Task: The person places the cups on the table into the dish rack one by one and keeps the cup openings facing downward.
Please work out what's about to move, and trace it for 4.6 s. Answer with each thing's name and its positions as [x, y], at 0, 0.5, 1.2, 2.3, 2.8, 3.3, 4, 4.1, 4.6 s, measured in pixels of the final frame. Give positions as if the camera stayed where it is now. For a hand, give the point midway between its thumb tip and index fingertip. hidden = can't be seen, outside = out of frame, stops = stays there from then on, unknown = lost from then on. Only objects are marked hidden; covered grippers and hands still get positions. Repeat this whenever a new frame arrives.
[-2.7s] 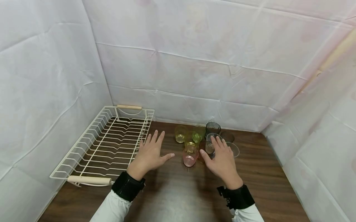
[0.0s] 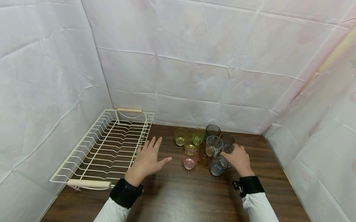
clear glass cup: [227, 154] [236, 150] [229, 148] [216, 153] [212, 154] [209, 155] [203, 156] stops
right hand: [228, 150] [239, 145] [238, 142] [218, 151] [214, 152] [210, 152] [206, 151] stops

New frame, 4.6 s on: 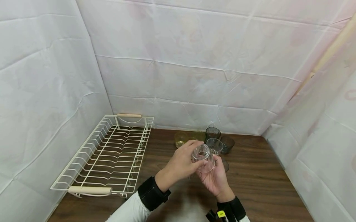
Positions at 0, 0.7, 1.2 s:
clear glass cup: [203, 158] [196, 154] [167, 133]
left hand: [205, 153] [197, 148] [167, 129]
right hand: [205, 152] [207, 153] [219, 154]

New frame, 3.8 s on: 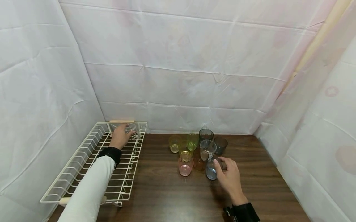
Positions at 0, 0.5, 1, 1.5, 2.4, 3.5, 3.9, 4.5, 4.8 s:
left hand: [129, 129] [130, 128] [129, 128] [129, 129] [129, 128] [146, 130] [162, 137] [171, 151] [170, 153]
right hand: [216, 161] [215, 160] [216, 159] [217, 159] [219, 160] [214, 157] [212, 156] [209, 164] [208, 164]

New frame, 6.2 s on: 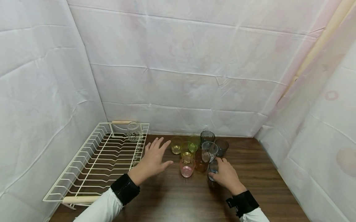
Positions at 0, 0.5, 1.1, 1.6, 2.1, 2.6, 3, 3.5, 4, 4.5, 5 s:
blue-tinted glass cup: [214, 170] [215, 169] [216, 161] [219, 156] [219, 156] [217, 157] [216, 157] [215, 158] [212, 159] [210, 161] [210, 161]
right hand: [213, 167] [215, 164] [220, 156] [224, 152] [225, 154] [223, 154] [221, 154] [220, 154] [217, 154] [214, 155] [213, 155]

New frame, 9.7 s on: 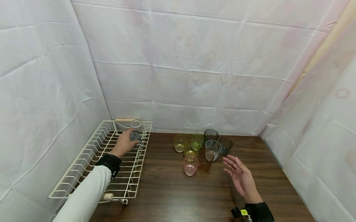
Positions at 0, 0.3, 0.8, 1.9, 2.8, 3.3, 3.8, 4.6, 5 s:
left hand: [134, 136] [134, 136] [134, 136] [138, 131] [170, 158] [172, 162] [173, 163] [173, 165] [173, 166]
right hand: [232, 158] [232, 158] [231, 158] [228, 158] [227, 157] [220, 153] [209, 151] [201, 154] [201, 155]

